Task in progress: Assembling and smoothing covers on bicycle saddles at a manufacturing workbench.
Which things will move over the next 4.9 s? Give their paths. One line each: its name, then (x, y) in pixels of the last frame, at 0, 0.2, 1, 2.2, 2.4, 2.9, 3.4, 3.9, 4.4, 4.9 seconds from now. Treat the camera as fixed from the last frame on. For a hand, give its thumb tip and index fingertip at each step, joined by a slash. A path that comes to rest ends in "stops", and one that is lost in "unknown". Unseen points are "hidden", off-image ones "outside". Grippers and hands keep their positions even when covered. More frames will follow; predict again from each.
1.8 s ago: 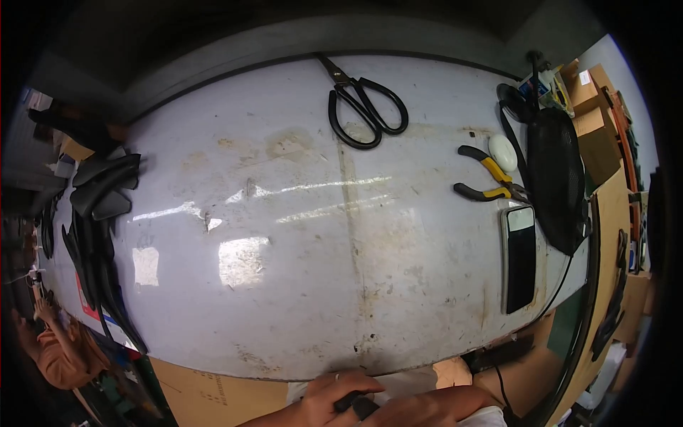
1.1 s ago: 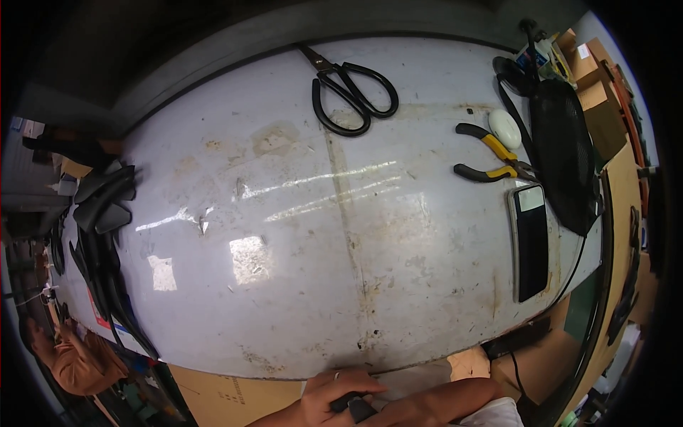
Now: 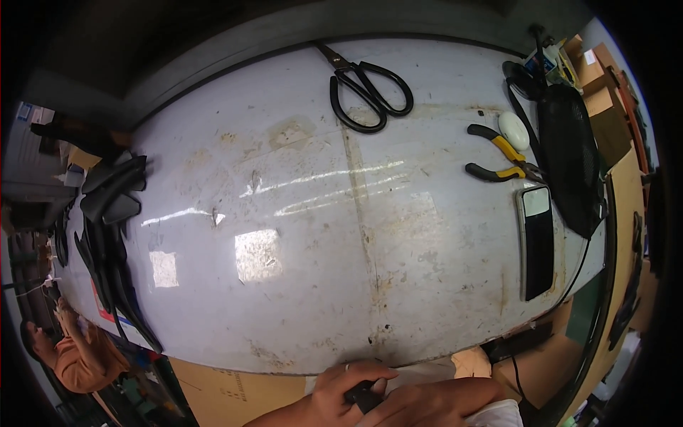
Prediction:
wooden-handled scraper tool: (370, 404) outside outside (505, 319) stops
black covered bicycle saddle: (359, 392) (365, 388) (383, 356) (322, 361) (316, 323) (315, 339) (377, 300) hidden hidden hidden
black saddle cover: (80, 137) (80, 137) (80, 137) (80, 137) (80, 137) (80, 137) (80, 137) (80, 137) (75, 154) (354, 233)
left hand: (382, 382)/(391, 371) (388, 382)/(397, 372) (383, 377)/(402, 361) outside/(242, 414) (329, 388)/(305, 332) (282, 387)/(296, 344) (391, 375)/(356, 335) (116, 184)/(101, 176) (100, 137)/(85, 151) (253, 70)/(246, 46)
right hand: outside outside outside (384, 392)/(385, 381) (390, 393)/(398, 376) (371, 405)/(368, 383) (409, 400)/(398, 375) (619, 290)/(618, 268) (521, 264)/(522, 227) (472, 267)/(467, 249)

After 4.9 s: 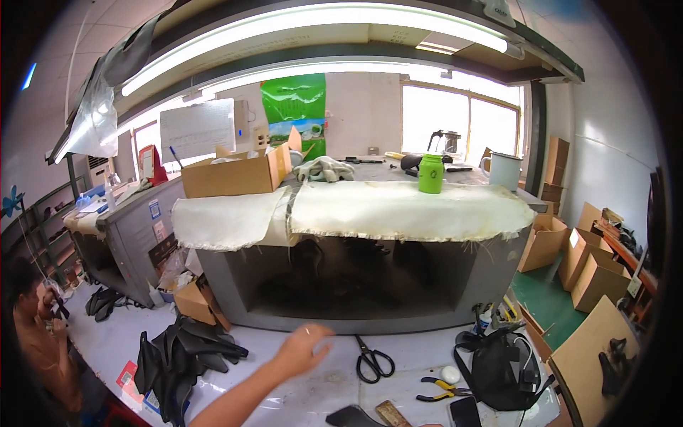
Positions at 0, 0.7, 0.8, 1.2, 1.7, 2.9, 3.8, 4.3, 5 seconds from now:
black saddle cover: (354, 417) (418, 368) (409, 324) (410, 263) hidden (410, 257) stops
black padded saddle base: hidden (320, 307) (304, 336) (300, 374) (306, 369) outside outside stops
black saddle cover: (412, 258) hidden hidden hidden (425, 259) outside outside outside (349, 426)
left hand: (330, 346)/(330, 335) (318, 306)/(318, 297) (297, 326)/(303, 324) (299, 350)/(319, 357) (310, 347)/(326, 359) outside/(346, 415) outside outside outside
right hand: outside (487, 365)/(476, 363) (468, 335)/(461, 332) (413, 295)/(418, 286) (454, 263)/(450, 261) outside outside outside outside

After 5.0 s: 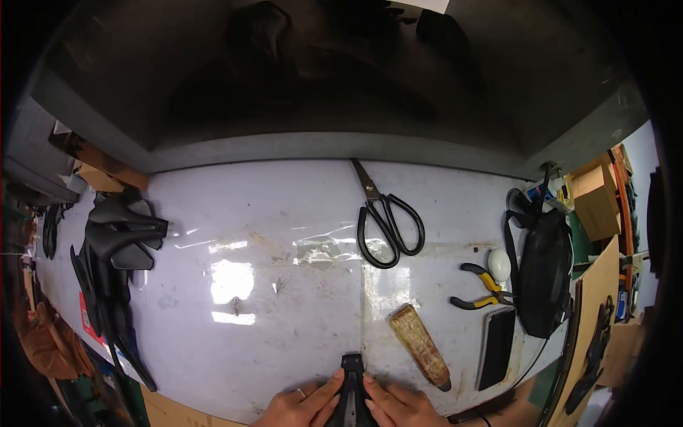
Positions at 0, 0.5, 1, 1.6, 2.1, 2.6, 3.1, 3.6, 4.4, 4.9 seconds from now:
black padded saddle base: (352, 397) (354, 397) (353, 408) (361, 404) (362, 400) (361, 399) (356, 393) (347, 395) (345, 401) outside
black saddle cover: (352, 397) (354, 397) (353, 408) (364, 404) (365, 400) (364, 399) (356, 393) (347, 395) (345, 401) outside
left hand: (336, 401)/(340, 376) (347, 407)/(345, 379) (349, 396)/(349, 358) (356, 371)/(356, 328) (358, 374)/(356, 329) (346, 381)/(349, 335) outside outside/(333, 417) outside/(322, 411) outside
right hand: (371, 406)/(368, 382) (358, 417)/(366, 382) outside/(371, 393) outside outside/(387, 419) outside/(382, 419) outside/(379, 414) outside/(372, 416) outside/(377, 421) outside

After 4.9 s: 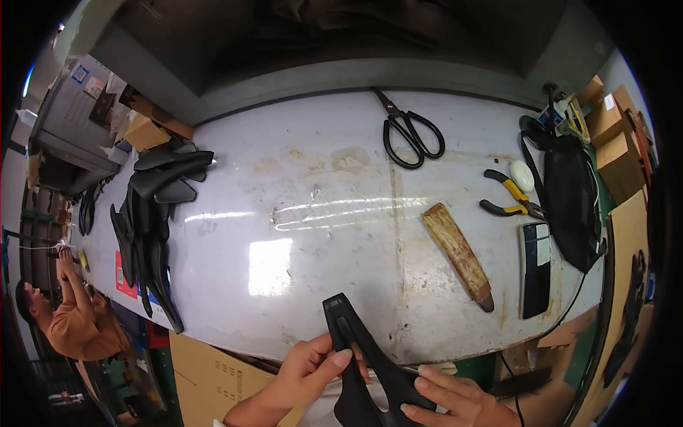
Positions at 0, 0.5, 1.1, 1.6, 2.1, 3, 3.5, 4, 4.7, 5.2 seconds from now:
wooden-handled scraper tool: (458, 255) (458, 255) (458, 255) (458, 255) (458, 255) (458, 255) (460, 255) (514, 378) (429, 380) (428, 378)
black padded saddle base: (365, 368) (361, 371) (403, 385) (408, 387) (455, 328) (391, 387) (391, 379) (394, 384) (405, 384) (403, 378)
black saddle cover: (365, 368) (361, 371) (403, 385) (408, 387) (455, 328) (391, 387) (391, 379) (394, 384) (405, 384) (403, 378)
left hand: (346, 358)/(360, 359) (353, 384)/(360, 378) (393, 409)/(398, 402) (391, 414)/(388, 405) (376, 398)/(399, 348) (392, 381)/(390, 350) (414, 364)/(418, 325) (426, 367)/(426, 352) (409, 371)/(423, 356) (408, 370)/(420, 355)
right hand: outside/(408, 409) outside/(404, 409) (425, 362)/(402, 370) (414, 409)/(404, 405) (453, 362)/(444, 347) (412, 365)/(412, 336) (449, 287)/(466, 257) (481, 395)/(477, 379) outside outside/(449, 426)

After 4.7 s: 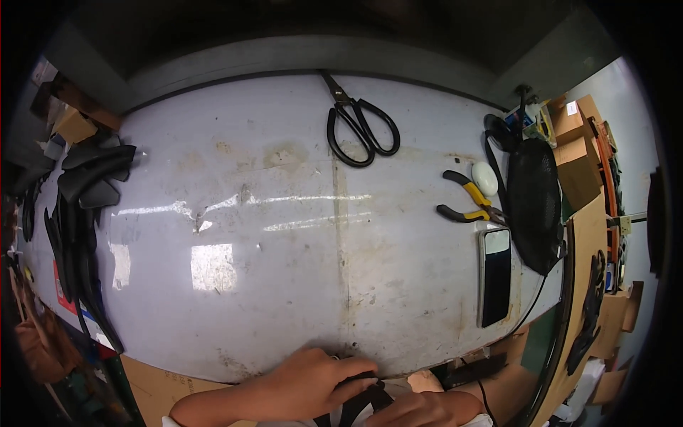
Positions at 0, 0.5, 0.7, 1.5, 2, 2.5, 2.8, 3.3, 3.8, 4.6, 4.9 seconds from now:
wooden-handled scraper tool: (384, 404) (384, 398) (372, 395) (387, 401) (414, 407) (440, 412) (454, 413) (462, 420) (382, 419) outside outside
black padded saddle base: (357, 401) (355, 398) (353, 397) (354, 398) (353, 397) (345, 398) (326, 401) (365, 372) (376, 383) (321, 377) (314, 380)
black saddle cover: (357, 401) (355, 398) (353, 397) (354, 398) (353, 397) (345, 398) (326, 401) (365, 372) (376, 383) (321, 377) (314, 380)
left hand: (360, 388)/(373, 372) (359, 390)/(370, 373) (357, 391)/(369, 373) (350, 394)/(360, 375) (348, 393)/(362, 371) (338, 391)/(347, 378) (285, 390)/(290, 367) (332, 409)/(318, 388) (353, 415)/(360, 400) (305, 410)/outside (308, 414)/(286, 405)
right hand: outside outside outside outside (443, 426)/(419, 419) outside/(415, 426) outside/(430, 412) outside/(439, 415) outside outside outside

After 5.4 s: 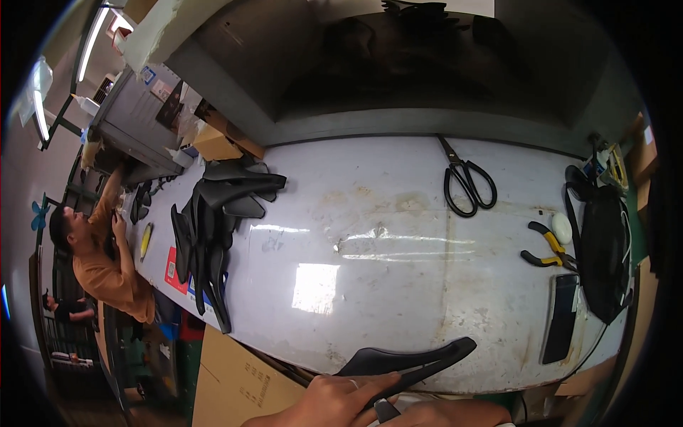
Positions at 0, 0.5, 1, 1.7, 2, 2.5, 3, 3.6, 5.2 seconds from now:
wooden-handled scraper tool: (387, 412) (397, 417) (407, 408) (433, 389) (455, 380) (495, 422) outside (441, 426) (436, 400)
black padded saddle base: (397, 369) (401, 370) (409, 366) (416, 366) (416, 358) (401, 368) (388, 388) (367, 382) (436, 399)
black saddle cover: (397, 369) (401, 370) (409, 366) (416, 366) (416, 358) (401, 368) (388, 388) (367, 382) (436, 399)
left hand: (386, 406)/(401, 376) (383, 409)/(402, 377) (382, 403)/(402, 373) (385, 386)/(395, 364) (420, 367)/(415, 349) (453, 378)/(426, 374) (400, 409)/(379, 382) (359, 399)/(336, 380) (424, 400)/(435, 379)
right hand: outside outside outside outside outside/(434, 422) outside/(470, 423) (414, 417)/(424, 392) (393, 405)/(437, 391) outside

